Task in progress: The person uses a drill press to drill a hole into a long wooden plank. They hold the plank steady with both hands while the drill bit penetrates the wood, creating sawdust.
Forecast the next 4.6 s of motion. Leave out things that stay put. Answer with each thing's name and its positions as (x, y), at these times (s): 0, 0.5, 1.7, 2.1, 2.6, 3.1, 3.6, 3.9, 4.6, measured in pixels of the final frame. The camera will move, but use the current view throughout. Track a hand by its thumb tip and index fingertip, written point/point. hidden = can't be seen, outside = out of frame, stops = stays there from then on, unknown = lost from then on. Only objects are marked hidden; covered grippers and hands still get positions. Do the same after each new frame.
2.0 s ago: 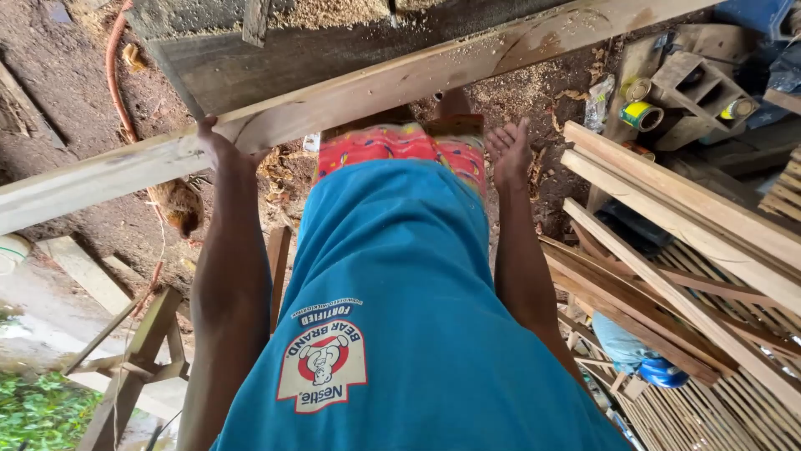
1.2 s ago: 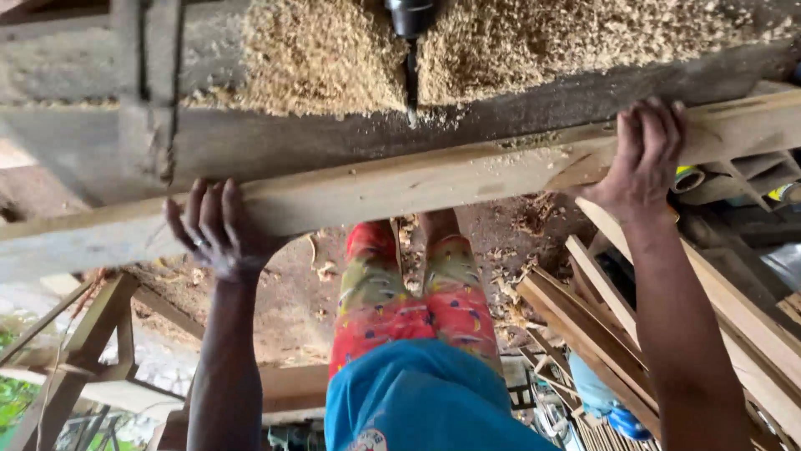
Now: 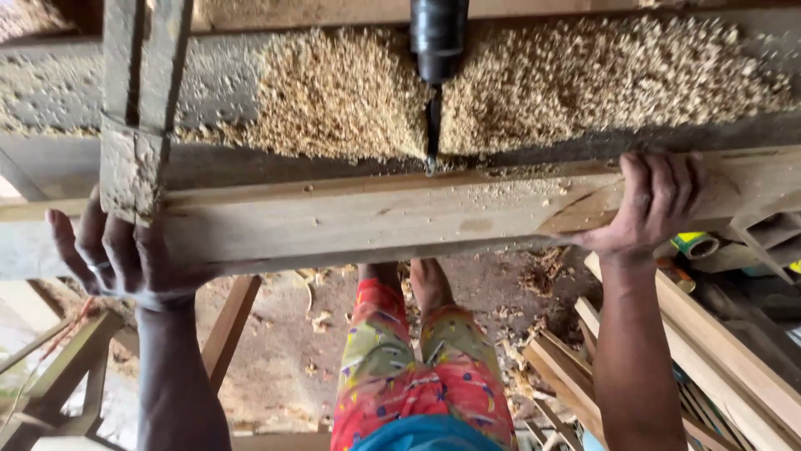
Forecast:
long pale wooden plank: (398, 214) (393, 212) (389, 211) (392, 210) (386, 210) (389, 209) (390, 207) (388, 205) (384, 196)
left hand: (211, 246)/(145, 208) (241, 256)/(142, 227) (234, 256)/(164, 205) (263, 266)/(172, 207) (250, 257)/(170, 187) (275, 260)/(175, 195) (268, 260)/(184, 187) (246, 246)/(179, 190) (235, 250)/(163, 184)
right hand: (558, 248)/(627, 154) (560, 243)/(624, 153) (536, 249)/(618, 156) (530, 244)/(616, 157) (524, 236)/(605, 147) (546, 244)/(601, 155) (545, 244)/(595, 156) (545, 237)/(602, 151) (539, 230)/(605, 130)

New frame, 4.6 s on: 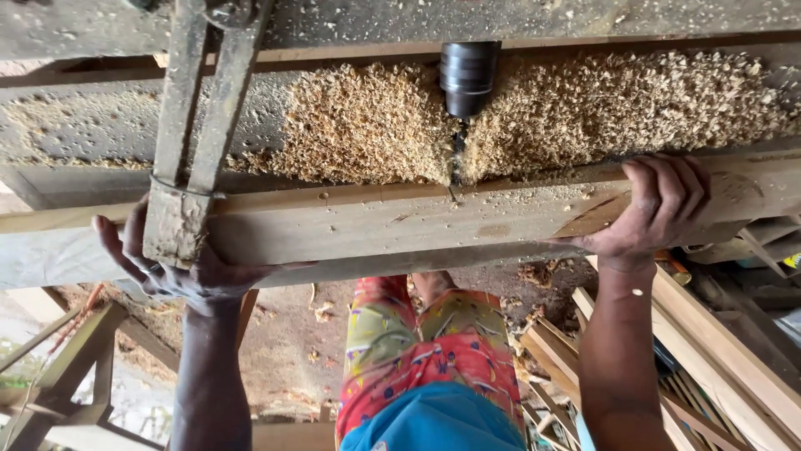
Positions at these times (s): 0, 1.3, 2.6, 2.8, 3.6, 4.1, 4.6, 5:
long pale wooden plank: (411, 222) (416, 234) (417, 230) (417, 229) (414, 245) (420, 233) stops
left hand: (265, 274)/(191, 207) (316, 275)/(215, 215) (310, 281)/(221, 246) (302, 279)/(224, 247) (302, 277)/(217, 222) (314, 277)/(225, 214) (306, 280)/(224, 217) (321, 269)/(218, 213)
right hand: (562, 255)/(628, 158) (564, 260)/(626, 180) (576, 253)/(633, 169) (567, 250)/(633, 167) (538, 273)/(625, 197) (573, 268)/(635, 187) (561, 268)/(627, 185) (581, 263)/(634, 185)

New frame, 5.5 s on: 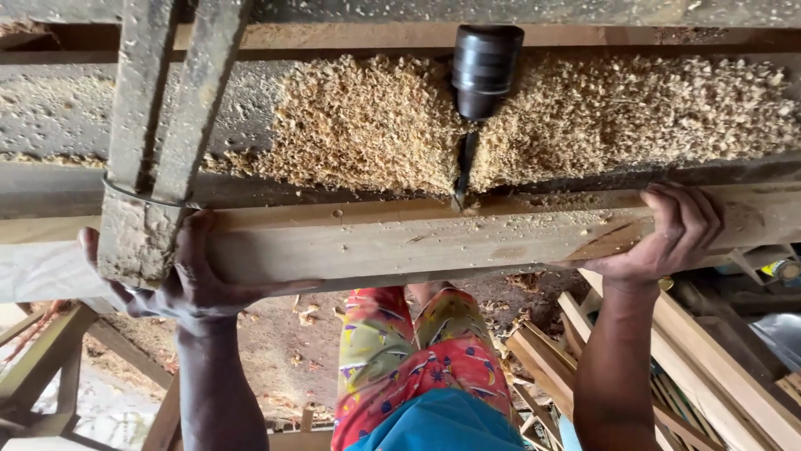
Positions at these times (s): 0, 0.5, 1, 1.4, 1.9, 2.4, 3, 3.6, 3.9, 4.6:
left hand: (309, 279)/(192, 217) (300, 284)/(198, 205) (318, 274)/(203, 217) (292, 262)/(186, 206) (310, 291)/(209, 216) (293, 292)/(205, 214) (291, 273)/(191, 214) (302, 291)/(210, 227) (288, 299)/(206, 233) (286, 292)/(205, 220)

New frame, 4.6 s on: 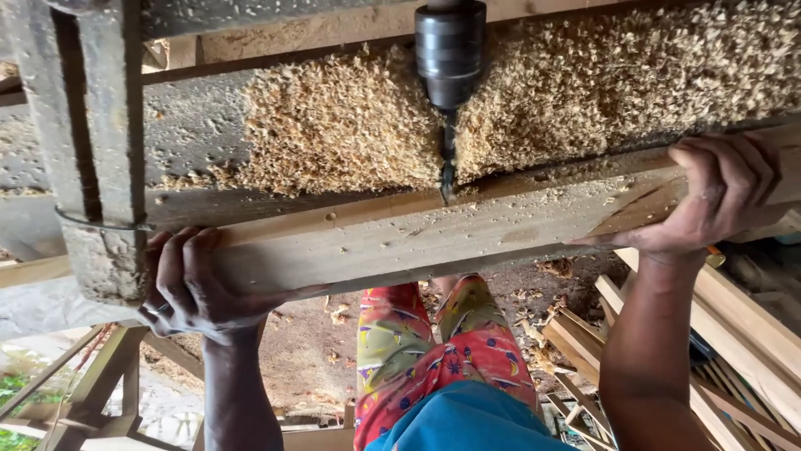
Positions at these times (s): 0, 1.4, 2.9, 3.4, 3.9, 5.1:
long pale wooden plank: (423, 232) (430, 241) (433, 249) (431, 238) (424, 232) (431, 239)
left hand: (288, 298)/(208, 233) (294, 281)/(212, 234) (280, 303)/(229, 259) (290, 312)/(220, 251) (298, 300)/(204, 233) (327, 292)/(213, 238)
right hand: (612, 261)/(674, 152) (596, 273)/(671, 176) (618, 267)/(680, 157) (632, 256)/(686, 141) (616, 255)/(685, 144) (603, 271)/(680, 169)

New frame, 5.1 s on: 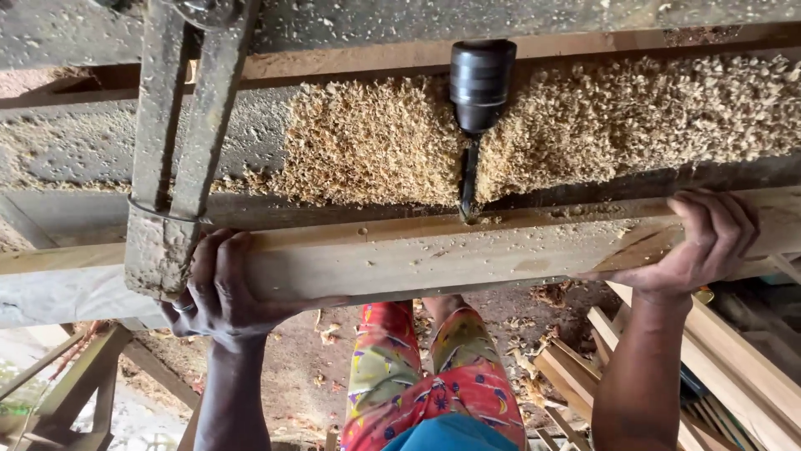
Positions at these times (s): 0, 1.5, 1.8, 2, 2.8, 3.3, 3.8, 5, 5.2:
long pale wooden plank: (444, 253) (445, 247) (447, 244) (445, 247) (452, 256) (447, 251) (450, 249) (457, 266) (457, 269)
left hand: (341, 300)/(236, 240) (328, 288)/(236, 229) (316, 288)/(235, 224) (322, 287)/(227, 220) (314, 294)/(248, 236) (313, 300)/(244, 232) (321, 296)/(242, 226) (345, 314)/(242, 240) (325, 308)/(249, 243)
right hand: (605, 293)/(676, 202) (620, 285)/(681, 195) (610, 284)/(683, 188) (600, 290)/(680, 188) (597, 299)/(677, 207) (628, 297)/(677, 203) (625, 294)/(680, 200) (586, 302)/(677, 215) (595, 300)/(676, 214)

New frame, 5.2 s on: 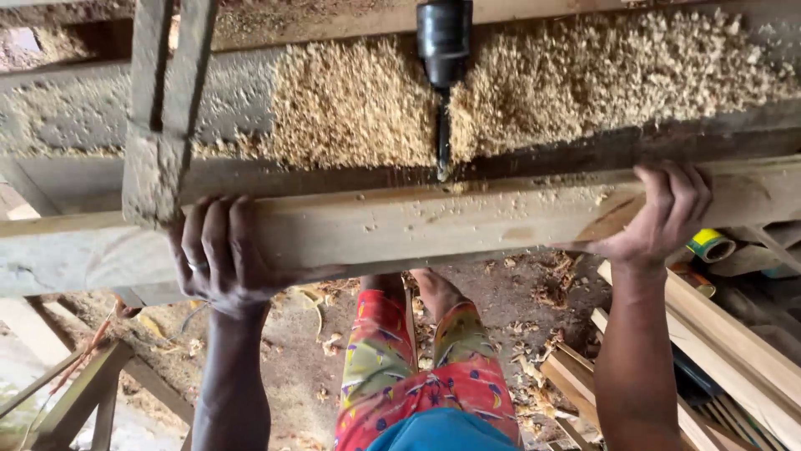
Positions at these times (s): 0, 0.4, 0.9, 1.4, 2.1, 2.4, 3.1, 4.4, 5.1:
long pale wooden plank: (437, 223) (439, 210) (435, 206) (436, 207) (442, 205) (438, 204) (438, 203) (441, 207) (445, 202)
left hand: (313, 259)/(241, 200) (315, 249)/(239, 190) (315, 244)/(237, 188) (328, 256)/(231, 197) (292, 243)/(245, 205) (309, 247)/(241, 200) (322, 252)/(234, 192) (317, 249)/(247, 189) (304, 234)/(243, 186)
right hand: (572, 254)/(642, 166) (606, 240)/(646, 159) (639, 205)/(644, 152) (585, 236)/(645, 138) (607, 221)/(651, 131) (590, 238)/(653, 133) (575, 235)/(648, 139) (591, 240)/(652, 151) (591, 242)/(654, 146)

